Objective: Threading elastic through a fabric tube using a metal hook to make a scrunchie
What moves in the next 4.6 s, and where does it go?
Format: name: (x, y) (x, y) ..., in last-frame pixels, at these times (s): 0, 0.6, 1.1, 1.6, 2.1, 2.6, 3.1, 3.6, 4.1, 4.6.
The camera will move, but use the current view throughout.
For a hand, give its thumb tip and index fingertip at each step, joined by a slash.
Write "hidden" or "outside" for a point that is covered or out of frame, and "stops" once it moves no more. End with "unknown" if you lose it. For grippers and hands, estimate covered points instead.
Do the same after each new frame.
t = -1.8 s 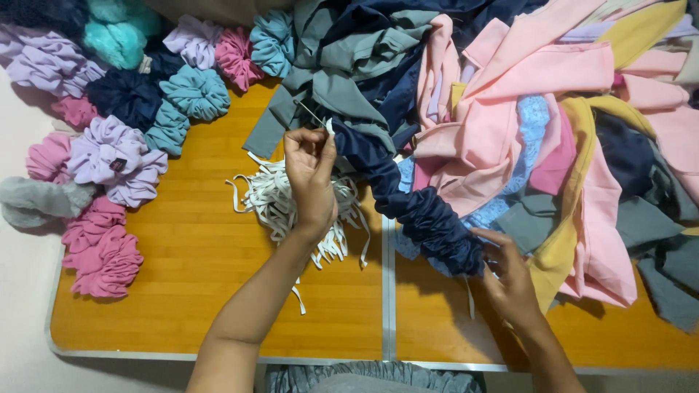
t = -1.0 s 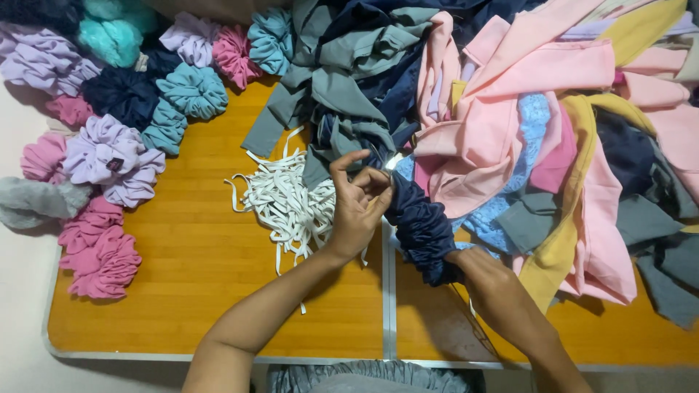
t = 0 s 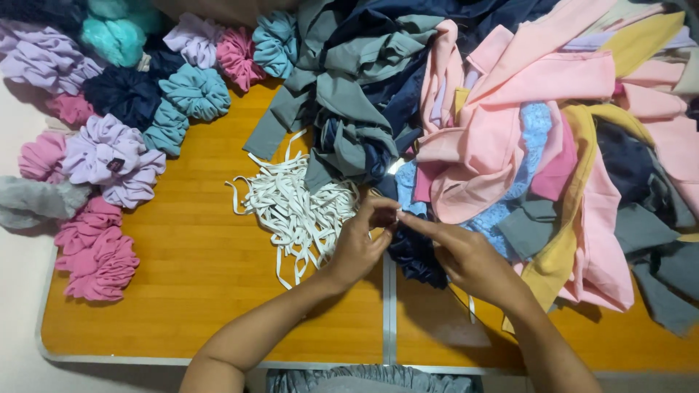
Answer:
navy fabric tube: (415, 254) (404, 245) (403, 260) (400, 248) (401, 239) (404, 248) (404, 254) (408, 257) (408, 257) (411, 268)
white elastic strip: (399, 212) (386, 204) (396, 213) (386, 198) (382, 190) (379, 190) (387, 199) (394, 201) (391, 199) (394, 210)
long metal wire hook: (464, 306) (446, 302) (430, 315) (430, 311) (427, 301) (437, 302) (429, 311) hidden hidden hidden
left hand: (394, 228)/(401, 202) (386, 210)/(364, 197) (399, 227)/(382, 168) (389, 209)/(375, 168) (384, 204)/(364, 168) (376, 196)/(365, 181) (390, 213)/(379, 173) (397, 215)/(385, 193) (392, 209)/(375, 196) (393, 223)/(381, 208)
right hand: (438, 245)/(403, 216) (430, 246)/(409, 216) (426, 255)/(416, 238) (427, 247)/(419, 222) (435, 257)/(426, 238) (438, 267)/(435, 251) (433, 273)/(434, 265) (420, 290)/(435, 267) stops

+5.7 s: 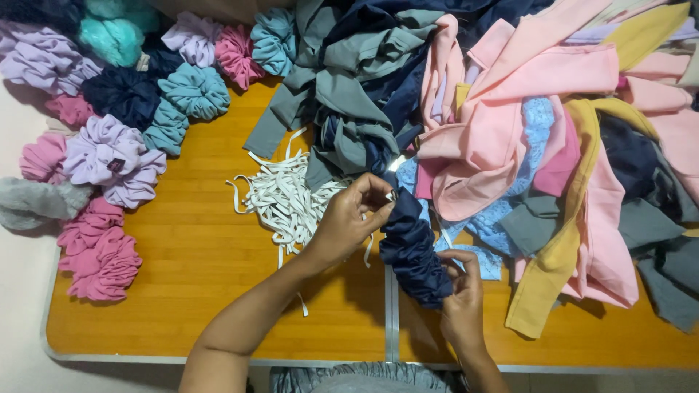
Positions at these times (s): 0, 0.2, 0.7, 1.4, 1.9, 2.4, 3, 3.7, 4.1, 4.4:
navy fabric tube: (413, 251) (407, 240) (413, 233) (415, 239) (412, 238) (410, 238) (402, 231) stops
white elastic strip: (390, 196) (374, 194) hidden hidden (355, 210) (350, 213) hidden hidden hidden hidden
left hand: (395, 208)/(393, 198) (381, 205)/(373, 197) (366, 211)/(383, 202) (372, 224)/(372, 215) (370, 220)/(364, 207) (359, 221)/(362, 208) (341, 205)/(342, 199) (342, 200)/(346, 196) (344, 199)/(349, 198) (355, 210)/(360, 205)
right hand: (425, 275)/(441, 257) (430, 268)/(439, 249) (450, 233)/(448, 214) (449, 242)/(451, 223) (451, 242)/(453, 223) (452, 239)/(456, 220) (446, 238)/(448, 220) (441, 241)/(437, 223) (442, 246)/(435, 225) (435, 246)/(429, 227)

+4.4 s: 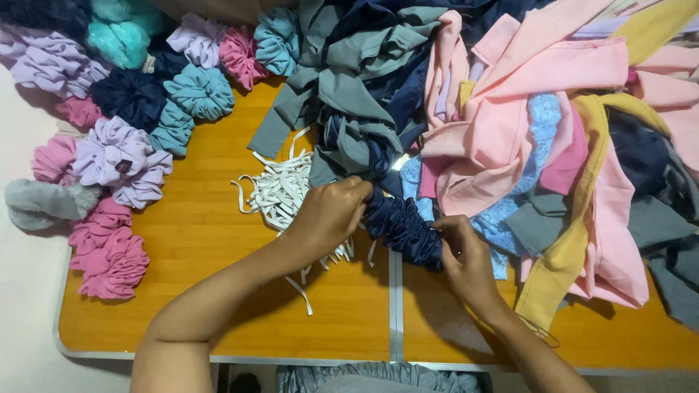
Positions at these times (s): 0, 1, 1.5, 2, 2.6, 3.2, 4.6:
navy fabric tube: (404, 226) (406, 238) (408, 257) (408, 262) (405, 262) (403, 259) (399, 237)
white elastic strip: hidden hidden hidden (409, 231) (413, 233) (417, 231) (394, 215)
long metal wire hook: (464, 269) (472, 268) (531, 293) (531, 321) (528, 306) (528, 282) (539, 252)
left hand: (359, 206)/(364, 201) (366, 212)/(363, 212) (401, 236)/(398, 230) (407, 233)/(403, 226) (414, 232)/(413, 222) (415, 235)/(416, 228) (395, 218)/(395, 212)
right hand: (440, 242)/(434, 223) (451, 253)/(437, 232) (440, 254)/(424, 254) (433, 244)/(425, 241) (423, 239)/(419, 235) (422, 234)/(416, 241) (452, 246)/(448, 240)

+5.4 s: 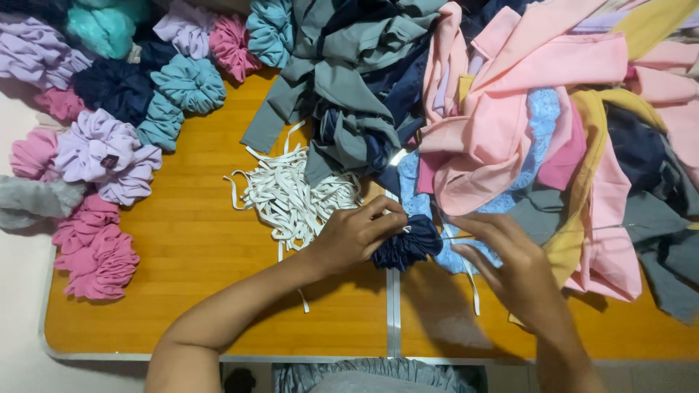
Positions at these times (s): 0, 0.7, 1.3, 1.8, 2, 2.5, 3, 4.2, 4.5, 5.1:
navy fabric tube: (410, 242) (384, 232) (391, 244) (389, 243) (389, 242) (394, 247) (395, 246) (385, 269) (402, 249) (371, 267)
long metal wire hook: (552, 234) (535, 255) (532, 274) (531, 272) (531, 268) (533, 253) (537, 267) (510, 239) (527, 250) (503, 203)
left hand: (400, 229)/(404, 221) (399, 222)/(400, 218) (395, 231)/(391, 226) (398, 230)/(395, 225) (397, 228)/(393, 223) (402, 233)/(401, 227) (406, 230)/(408, 223) (403, 251)/(404, 239) (395, 254)/(412, 232) (397, 224)/(402, 238)
right hand: (454, 253)/(451, 219) (401, 226)/(403, 217) (404, 223)/(399, 214) (402, 231)/(409, 224) (398, 230)/(401, 220) (408, 224)/(407, 222) (410, 223)/(410, 221) (436, 211)/(461, 212) (435, 212)/(460, 216) (448, 199)/(476, 206)

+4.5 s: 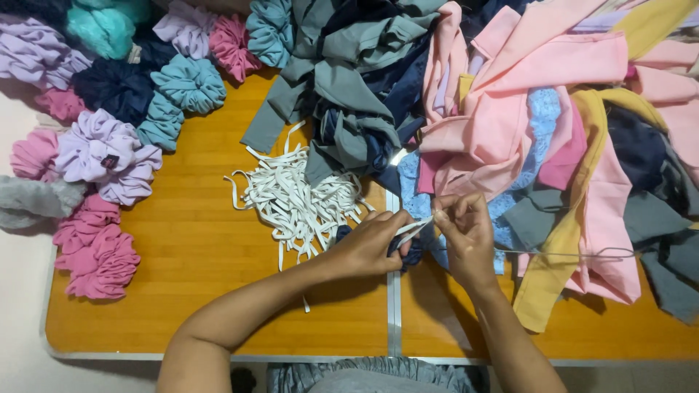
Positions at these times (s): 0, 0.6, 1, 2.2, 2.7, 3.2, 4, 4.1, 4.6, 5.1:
navy fabric tube: (404, 250) (372, 268) (373, 260) (382, 259) (372, 261) (369, 257) (388, 270) (389, 267) (383, 261) (380, 251)
white elastic strip: (413, 229) (418, 222) (402, 217) (404, 219) (395, 215) (385, 206) (395, 237) (395, 235) (391, 222) (390, 216)
long metal wire hook: (530, 252) (505, 204) (516, 192) (512, 174) (502, 174) stops
left hand: (397, 256)/(414, 234) (399, 225)/(404, 239) (385, 212)/(390, 220) (405, 223)/(408, 218) (393, 219)/(391, 218) (390, 209)/(386, 207) (399, 238)/(398, 237) (400, 236)/(396, 236) (393, 218)/(395, 220) (388, 217)/(393, 218)
right hand: (437, 213)/(462, 217) (450, 200)/(478, 207) (421, 221)/(437, 237) (415, 220)/(423, 209) (397, 234)/(408, 225) (401, 234)/(387, 227) (405, 243)/(406, 234) (403, 237)/(406, 237) (402, 221)/(400, 220) (401, 214)/(398, 212)

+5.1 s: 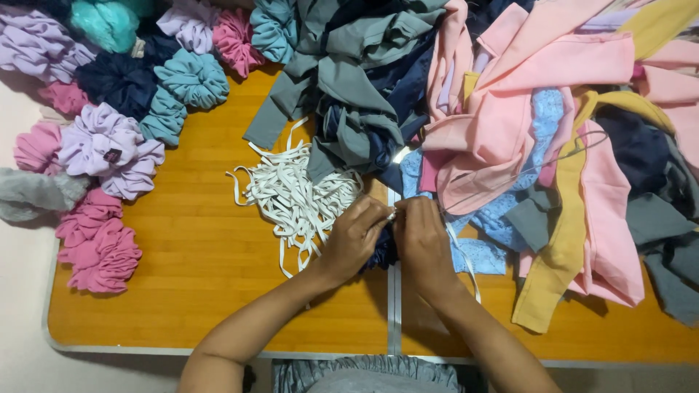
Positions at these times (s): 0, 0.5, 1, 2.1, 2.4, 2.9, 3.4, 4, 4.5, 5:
navy fabric tube: (381, 250) (375, 247) (373, 253) (371, 243) (370, 251) (372, 261) (371, 262) (371, 258) (369, 255) (375, 252)
left hand: (390, 216)/(394, 217) (387, 207)/(387, 205) (391, 213)/(379, 206) (389, 216)/(392, 209) (385, 217)/(389, 213) (388, 227)/(391, 223) (386, 226)/(387, 221) (385, 224)/(387, 219) (387, 219)/(389, 214) (395, 226)/(394, 219)
right hand: (403, 213)/(400, 211) (400, 213)/(398, 214) (396, 215)/(392, 218) (394, 210)/(389, 215) (392, 214)/(389, 212) (399, 218)/(395, 212) (396, 218)/(395, 215) (389, 219)/(389, 212) (394, 212)/(393, 212) (400, 221)/(402, 221)

